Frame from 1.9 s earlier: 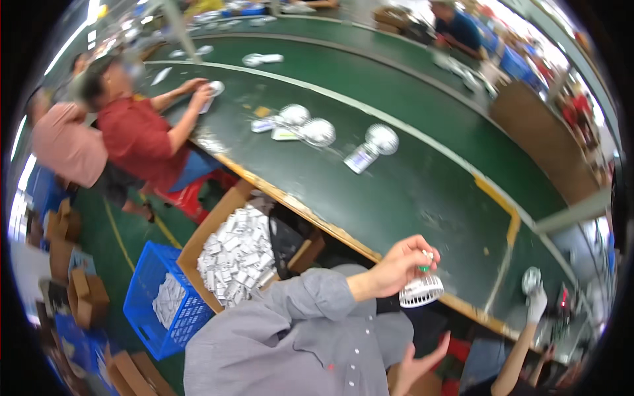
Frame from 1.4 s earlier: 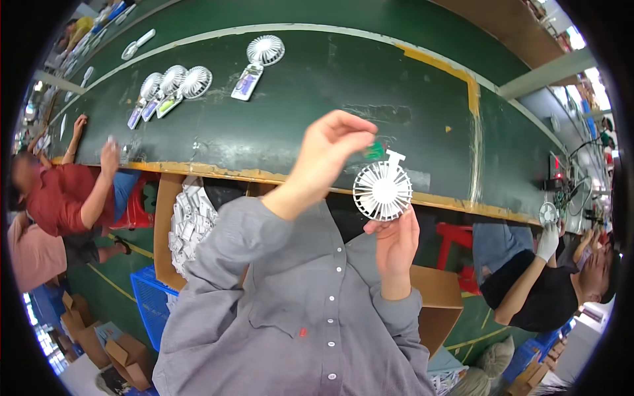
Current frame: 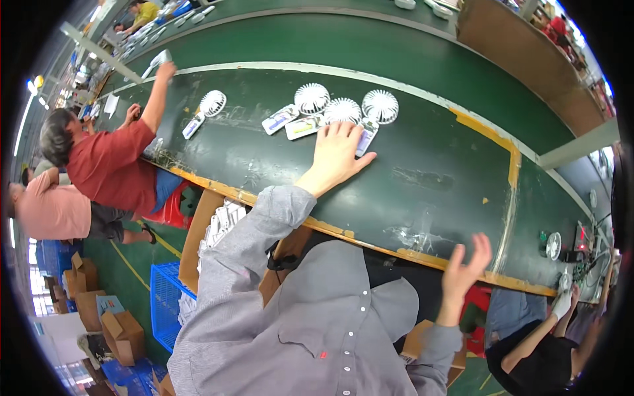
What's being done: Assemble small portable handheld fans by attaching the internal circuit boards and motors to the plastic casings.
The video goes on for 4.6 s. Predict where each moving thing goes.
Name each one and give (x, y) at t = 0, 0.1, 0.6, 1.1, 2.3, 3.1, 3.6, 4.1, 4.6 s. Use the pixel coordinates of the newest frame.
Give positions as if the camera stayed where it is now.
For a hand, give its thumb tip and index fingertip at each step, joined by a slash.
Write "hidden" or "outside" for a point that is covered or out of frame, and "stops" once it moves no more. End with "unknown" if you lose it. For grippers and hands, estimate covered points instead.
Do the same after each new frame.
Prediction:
white fan head with circuit board: (379, 106) (382, 106) (404, 212) (402, 244) (408, 278) (463, 291) (401, 305) (426, 329) (455, 298)
fan handle casing with purple battery: (366, 137) (372, 131) (426, 222) (417, 270) (418, 345) hidden hidden hidden hidden
left hand: (370, 156)/(362, 129) (375, 158)/(369, 140) (398, 221)/(421, 197) (393, 253)/(410, 232) (418, 324)/(421, 320) (410, 245)/(418, 235) (392, 367)/(393, 363) (447, 295)/(454, 293) (410, 214)/(415, 192)
right hand: (464, 247)/(477, 236) (440, 257)/(451, 246) (425, 231)/(439, 215) (406, 275)/(421, 263) (424, 327)/(412, 327) (417, 359)/(424, 354) (431, 313)/(417, 278) (433, 329)/(406, 321) (472, 296)/(462, 280)

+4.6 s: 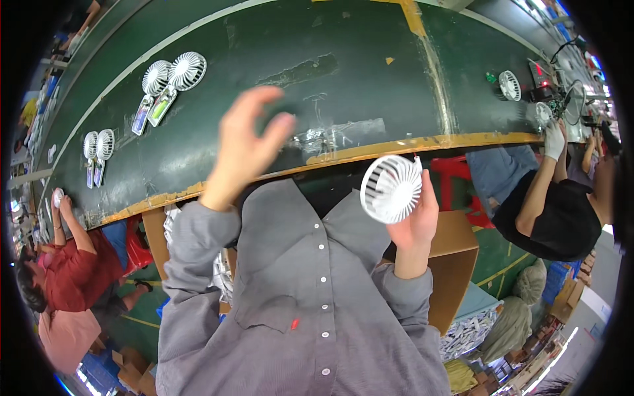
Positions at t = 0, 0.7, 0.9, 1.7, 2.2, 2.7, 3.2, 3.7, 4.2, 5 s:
white fan head with circuit board: (390, 188) (439, 138) (454, 119) (474, 69) (474, 69) (474, 69) (474, 69) (474, 69) (474, 69) hidden
white fan head with circuit board: (187, 70) (233, 86) (225, 76) (312, 110) (371, 154) (315, 165) (281, 163) (241, 162) (364, 175) (443, 123)
fan handle casing with green battery: (161, 106) (208, 105) (209, 127) (370, 149) (382, 207) (365, 219) (356, 250) hidden hidden hidden
left hand: (287, 118)/(277, 93) (214, 109)/(205, 100) (215, 102)/(208, 105) (337, 165)/(341, 145) (351, 192)/(373, 177) (343, 215)/(350, 200) (357, 222)/(363, 212) (268, 154)/(268, 141) (280, 124)/(276, 96) (315, 96)/(284, 57)
right hand: (428, 173)/(402, 159) (473, 156)/(460, 133) (472, 133)/(468, 124) (347, 156)/(366, 130) (384, 192)/(381, 169) (360, 220)/(361, 218) (372, 217)/(370, 226) (423, 257)/(431, 251) (412, 182)/(382, 156) (468, 145)/(454, 123)

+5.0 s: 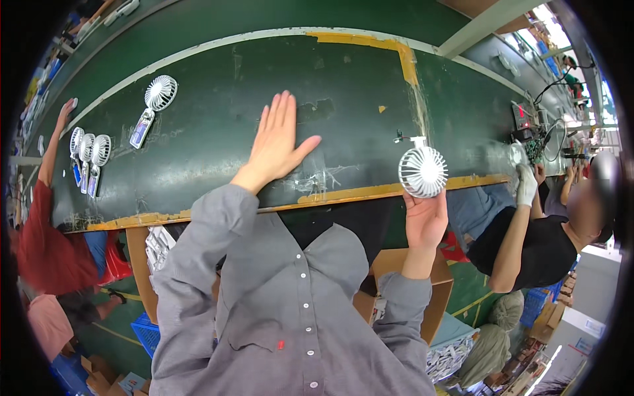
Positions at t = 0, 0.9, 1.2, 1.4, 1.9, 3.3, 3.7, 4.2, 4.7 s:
white fan head with circuit board: (423, 171) (474, 126) stops
white fan head with circuit board: (160, 92) (236, 95) (315, 172) (287, 178) (364, 210) hidden (307, 205) (333, 217) (303, 222)
fan handle casing with purple battery: (142, 129) (261, 151) (373, 208) (410, 224) (388, 252) (346, 322) (370, 310) hidden hidden
left hand: (307, 138)/(283, 96) (258, 137)/(236, 73) (323, 211)/(308, 143) (296, 194)/(281, 151) (343, 235)/(359, 220) (338, 310)/(333, 303) (286, 224)/(289, 213) (319, 238)/(328, 227) (269, 227)/(280, 207)
right hand: (444, 189)/(433, 169) (336, 180)/(367, 126) (349, 217)/(352, 204) (398, 226)/(394, 217) (430, 248)/(381, 240) (351, 298)/(349, 299) (375, 288)/(373, 295) (385, 269)/(404, 252) (303, 230)/(307, 206)

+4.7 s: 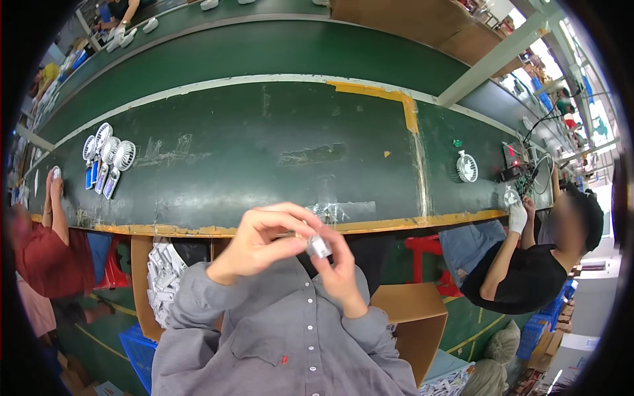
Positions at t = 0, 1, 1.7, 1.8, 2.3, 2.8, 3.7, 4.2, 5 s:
white fan head with circuit board: (317, 247) (452, 164) stops
white fan head with circuit board: (124, 155) (224, 145) (277, 175) (287, 181) (345, 215) (350, 227) (360, 255) (400, 224) (425, 175)
fan handle casing with purple battery: (111, 183) (220, 186) (345, 251) (334, 259) (339, 265) (357, 288) hidden hidden hidden
white fan head with circuit board: (110, 150) (110, 150) (110, 150) (110, 150) (110, 150) (110, 150) (110, 150) (110, 150) (187, 164)
fan handle casing with purple battery: (100, 179) (100, 179) (100, 179) (100, 179) (100, 179) (100, 179) (100, 179) (100, 179) (203, 174)
left hand: (297, 241)/(309, 226) (217, 160)/(215, 166) (348, 213)/(349, 220) (344, 223)/(354, 219) (331, 239)/(350, 228) (336, 260)/(350, 255) (310, 226)/(315, 215) (217, 171)/(204, 147) (178, 147)/(185, 134)
right hand: (317, 254)/(322, 233) (353, 205)/(356, 191) (353, 238)/(356, 220) (348, 240)/(348, 227) (348, 246)/(345, 244) (352, 267)/(342, 266) (385, 293)/(375, 282) (420, 238)/(410, 222) (389, 188)/(403, 169)

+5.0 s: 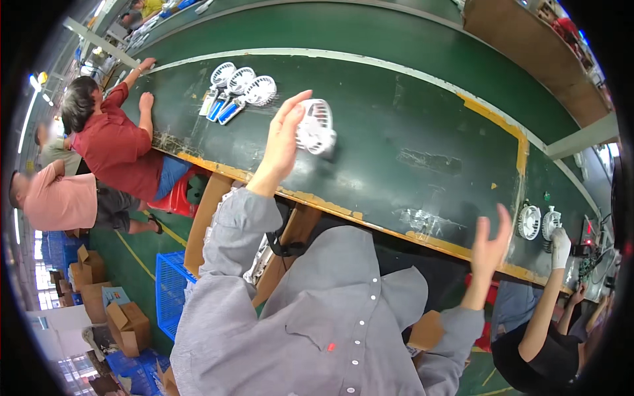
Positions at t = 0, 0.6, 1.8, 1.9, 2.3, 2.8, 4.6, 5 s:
white fan head with circuit board: (314, 126) (413, 216) hidden hidden (398, 265) (376, 236) (537, 219) (542, 223)
fan handle casing with purple battery: (328, 142) (434, 255) (428, 324) (430, 330) (420, 345) (430, 357) hidden hidden
white fan head with circuit board: (260, 90) (260, 90) (260, 90) (260, 90) (260, 90) (260, 90) (305, 119) (357, 165)
fan handle casing with blue battery: (231, 111) (231, 111) (231, 111) (231, 111) (231, 111) (231, 111) (343, 141) (390, 158)
left hand: (305, 107)/(312, 96) (395, 181)/(427, 194) (416, 292)/(421, 289) (413, 298)/(420, 296) (413, 317)/(423, 317) (375, 236)/(378, 229) (336, 157)/(343, 137) (362, 174)/(373, 152)
right hand: (486, 221)/(503, 207) (421, 267)/(426, 245) (423, 296)/(418, 296) (426, 302)/(418, 305) (427, 325)/(417, 324) (439, 342)/(432, 352) (521, 221)/(534, 213) (428, 223)/(443, 205)

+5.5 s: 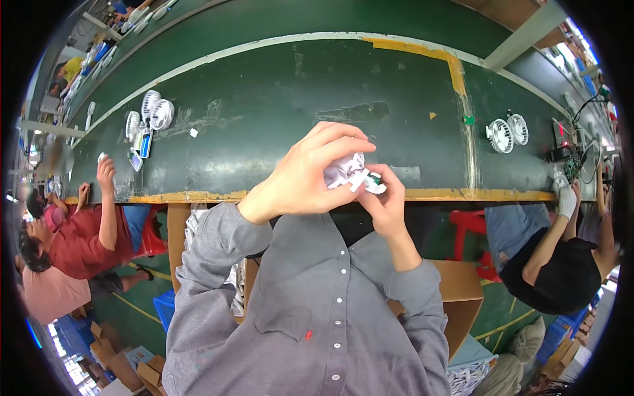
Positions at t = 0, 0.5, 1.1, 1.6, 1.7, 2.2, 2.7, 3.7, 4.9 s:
white fan head with circuit board: (343, 172) (364, 193) (344, 191) (340, 182) (346, 191) (373, 229) (349, 212) hidden (356, 178)
fan handle casing with blue battery: (374, 184) (390, 237) (400, 243) (398, 250) (402, 246) (424, 253) (406, 268) (335, 296) hidden
left hand: (354, 181)/(369, 149) (359, 201)/(375, 176) (339, 199)/(353, 174) (339, 193)/(353, 170) unknown
right hand: (358, 194)/(359, 171) (404, 201)/(378, 217) (412, 219)/(363, 211) (404, 223)/(385, 242) (413, 222)/(395, 242) (445, 222)/(416, 244) (417, 237)/(404, 236) (375, 236)/(374, 257) (440, 306)/(449, 310)

